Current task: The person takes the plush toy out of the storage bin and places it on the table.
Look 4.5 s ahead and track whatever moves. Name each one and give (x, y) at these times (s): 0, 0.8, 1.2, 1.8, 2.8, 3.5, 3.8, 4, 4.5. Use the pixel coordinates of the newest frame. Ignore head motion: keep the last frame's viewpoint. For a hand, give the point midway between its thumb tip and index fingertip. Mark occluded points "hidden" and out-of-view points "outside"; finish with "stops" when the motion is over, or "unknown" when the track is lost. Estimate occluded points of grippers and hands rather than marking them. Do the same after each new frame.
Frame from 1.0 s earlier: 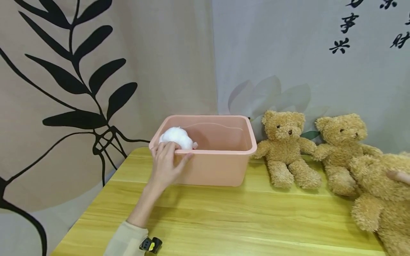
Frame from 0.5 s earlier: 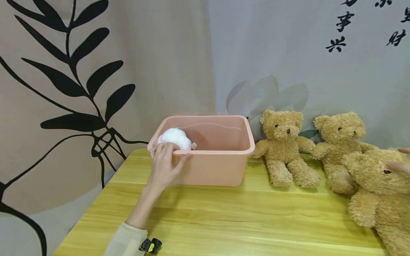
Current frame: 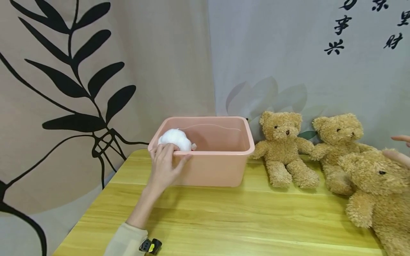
white plush dog in red sweater: (176, 141) (176, 141) (176, 141) (176, 141) (176, 141) (176, 141) (174, 140) (177, 141) (186, 140)
right hand: (387, 139) (342, 116) (306, 111) (261, 112) (200, 136) (177, 137) (176, 139) (179, 138) (187, 132)

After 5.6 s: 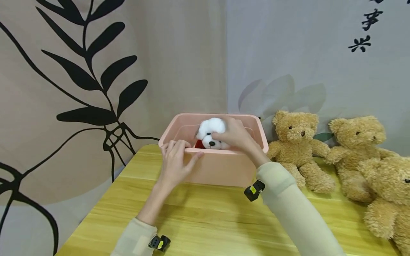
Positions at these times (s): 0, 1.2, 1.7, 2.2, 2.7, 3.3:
white plush dog in red sweater: (210, 137) (282, 82) (329, 95) (341, 145) (336, 182) (331, 206)
right hand: (210, 127) (305, 73) (360, 77) (360, 117) (348, 155) (334, 182)

